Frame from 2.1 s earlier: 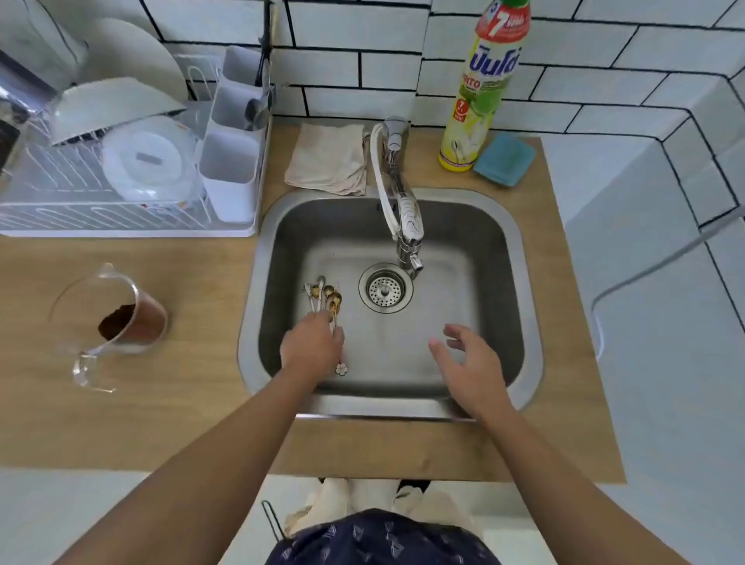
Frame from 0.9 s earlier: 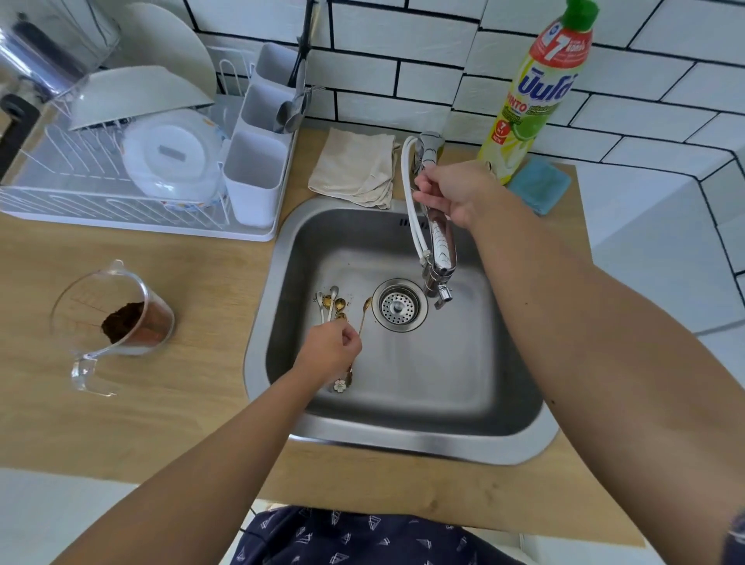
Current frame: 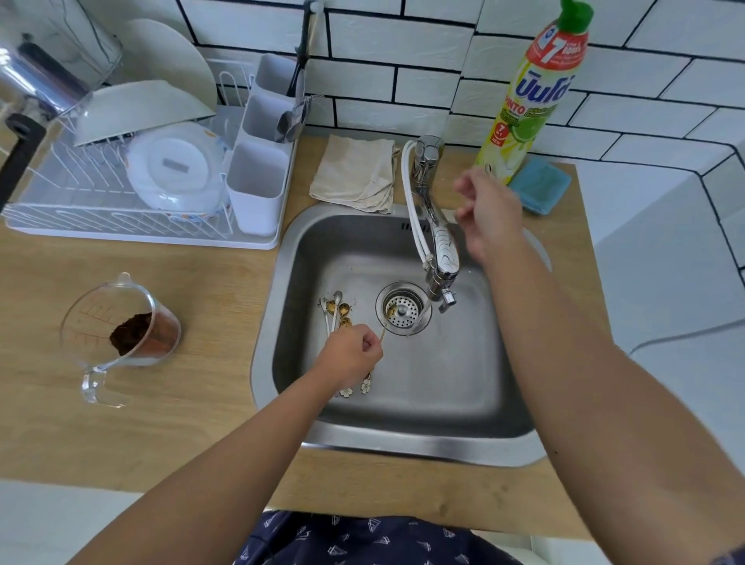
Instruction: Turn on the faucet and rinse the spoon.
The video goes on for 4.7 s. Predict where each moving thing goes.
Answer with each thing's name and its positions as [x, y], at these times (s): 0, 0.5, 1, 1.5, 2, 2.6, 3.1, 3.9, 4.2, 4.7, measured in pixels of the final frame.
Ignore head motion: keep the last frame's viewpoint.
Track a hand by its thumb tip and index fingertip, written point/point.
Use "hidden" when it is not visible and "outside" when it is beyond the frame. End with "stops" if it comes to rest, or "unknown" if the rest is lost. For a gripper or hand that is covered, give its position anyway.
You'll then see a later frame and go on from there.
gold spoon with white flower end: [380, 344] [401, 348] [402, 348] [405, 346] [401, 340] [397, 342] [396, 337] [442, 313] stops
left hand: [374, 344]/[376, 348] [400, 345]/[400, 354] [401, 347]/[401, 356] [402, 347]/[402, 354] [397, 336]/[406, 349] [394, 338]/[402, 353] [389, 343]/[395, 358] [418, 312]/[424, 325] [421, 307]/[428, 313] [440, 309]/[428, 320]
right hand: [469, 175]/[464, 178] [394, 330]/[407, 312] [409, 314]/[405, 314] [412, 310]/[409, 313] [426, 308]/[417, 310] [418, 308]/[410, 310] [418, 307]/[416, 311] [464, 302]/[462, 303] [479, 305]/[472, 306] [473, 306]/[465, 306]

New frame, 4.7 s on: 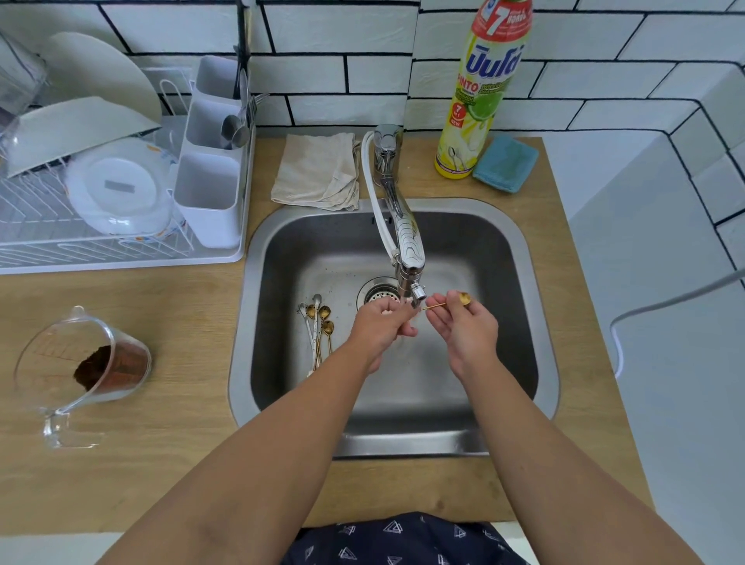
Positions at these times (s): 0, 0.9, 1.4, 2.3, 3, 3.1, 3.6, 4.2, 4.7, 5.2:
gold spoon with white flower end: [426, 306] [426, 304] [422, 297] [428, 304] [425, 300] [425, 300] [413, 306] [409, 304] [406, 314] [408, 303]
left hand: [418, 302]/[407, 315] [411, 305]/[405, 331] [403, 300]/[404, 311] [408, 298]/[411, 319] [410, 306]/[409, 328] [404, 308]/[412, 325] [394, 314]/[400, 332] [389, 319]/[395, 335] [393, 320]/[387, 339] [395, 311]/[404, 335]
right hand: [452, 294]/[444, 296] [443, 295]/[440, 295] [436, 289]/[432, 291] [442, 288]/[438, 294] [441, 284]/[437, 287] [443, 282]/[438, 284] [421, 294]/[417, 294] [401, 303]/[398, 304] [408, 300]/[407, 303] [402, 302]/[399, 302]

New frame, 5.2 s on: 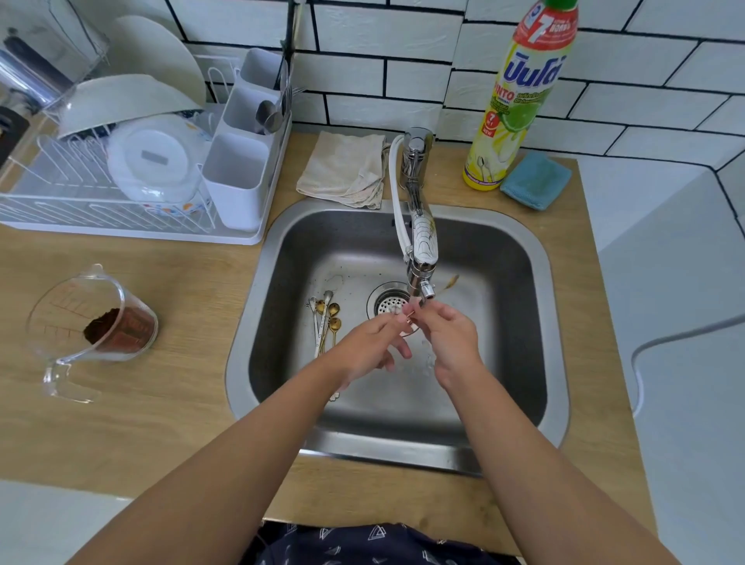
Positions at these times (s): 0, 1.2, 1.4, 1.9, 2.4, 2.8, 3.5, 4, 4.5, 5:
gold spoon with white flower end: [418, 308] [407, 320] [406, 318] [403, 321] [389, 337] stops
left hand: [403, 313]/[409, 339] [387, 329]/[389, 345] [391, 321]/[393, 344] [396, 326]/[382, 340] [378, 345]/[379, 361] [375, 349]/[373, 366] [386, 331]/[374, 363] [379, 332]/[355, 364] [386, 336]/[374, 363] [384, 346]/[372, 373]
right hand: [411, 305]/[409, 306] [419, 297]/[413, 301] [391, 316]/[389, 316] [403, 309]/[401, 312] [413, 303]/[404, 303] [406, 307]/[403, 303] [401, 310]/[407, 302] [409, 303]/[400, 301] [413, 306]/[411, 310] [404, 308]/[397, 309]

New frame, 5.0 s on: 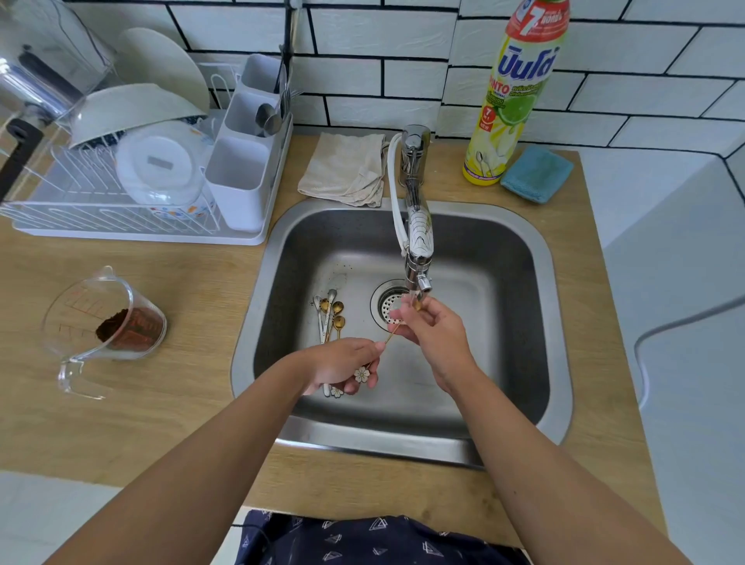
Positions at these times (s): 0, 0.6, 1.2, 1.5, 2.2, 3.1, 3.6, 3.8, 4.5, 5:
gold spoon with white flower end: [389, 337] [448, 304] [446, 304] [445, 302] [442, 299] [378, 338] [379, 334] [381, 330] [434, 304] [451, 329]
left hand: [386, 342]/[375, 368] [417, 307]/[423, 317] [419, 308]/[426, 316] [424, 311]/[425, 319] [411, 303]/[418, 331] [359, 354]/[361, 363] [364, 347]/[365, 361] [365, 345]/[369, 355] [422, 344]/[396, 339] [322, 341]/[316, 330]
right hand: [405, 304]/[398, 305] [450, 291]/[443, 290] [451, 290]/[442, 291] [446, 290]/[442, 291] [447, 287]/[438, 286] [400, 305]/[393, 306] [411, 298]/[397, 305] [391, 316]/[385, 310] [433, 289]/[420, 293] [441, 303]/[433, 311]

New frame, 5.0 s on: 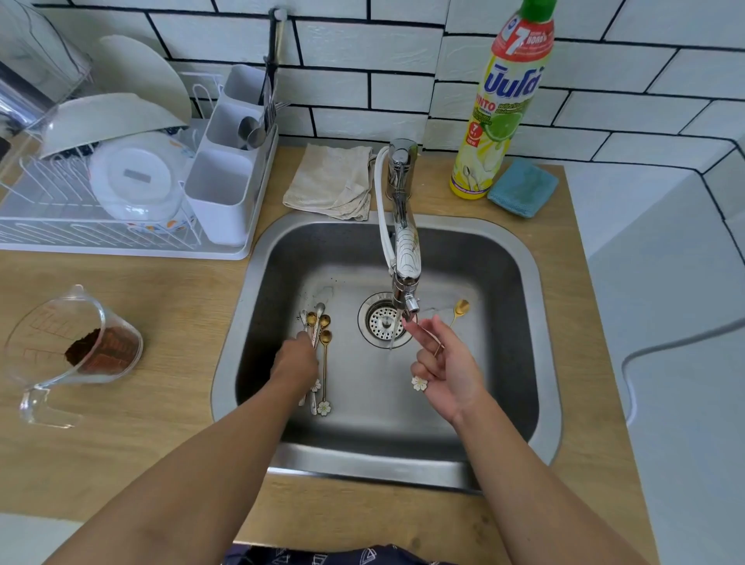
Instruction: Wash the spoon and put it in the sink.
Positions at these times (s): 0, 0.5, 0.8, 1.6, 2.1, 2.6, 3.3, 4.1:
gold spoon with white flower end: [440, 346] [435, 347] [413, 341] [417, 333] stops
gold spoon with white flower end: [318, 352] [342, 350] [375, 368] [376, 368] [379, 362] stops
left hand: [309, 357]/[302, 346] [336, 356]/[339, 353] [373, 377]/[378, 372] [368, 373]/[382, 371] [366, 373]/[384, 376] [364, 369]/[378, 371] [371, 349]/[380, 367] [377, 350]/[388, 366]
right hand: [429, 319]/[422, 327] [418, 323]/[413, 328] [380, 330]/[389, 318] [394, 317]/[389, 315] [393, 317]/[390, 322] [392, 315]/[383, 317] [389, 316]/[383, 321] [389, 315]/[384, 325]

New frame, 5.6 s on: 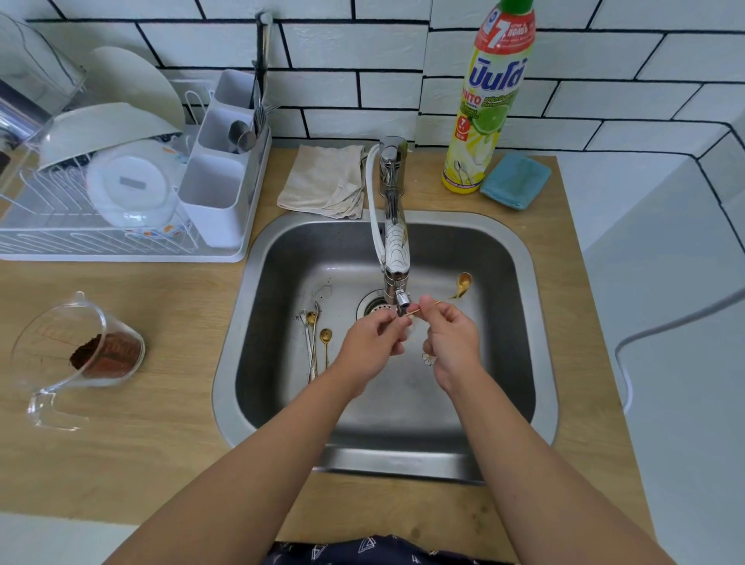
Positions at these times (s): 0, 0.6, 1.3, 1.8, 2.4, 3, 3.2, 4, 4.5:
gold spoon with white flower end: [447, 320] [437, 321] [435, 314] [437, 316] [419, 319] [434, 320] [412, 334] [412, 333] [436, 319]
gold spoon with white flower end: [421, 309] [411, 314] [407, 316] [411, 313] [391, 323] [391, 321] [387, 325] [394, 320] [394, 322]
left hand: [404, 315]/[411, 322] [400, 313]/[402, 344] [391, 319]/[406, 328] [397, 331]/[403, 332] [377, 342]/[375, 353] [369, 344]/[373, 351] [371, 342]/[375, 351] [380, 321]/[386, 351] [370, 333]/[380, 358]
right hand: [421, 297]/[417, 311] [413, 298]/[413, 316] [413, 295]/[405, 302] [418, 297]/[409, 299] [390, 307]/[385, 312] [401, 308]/[399, 306] [374, 328]/[376, 328] [379, 320]/[381, 323] [402, 304]/[399, 307]

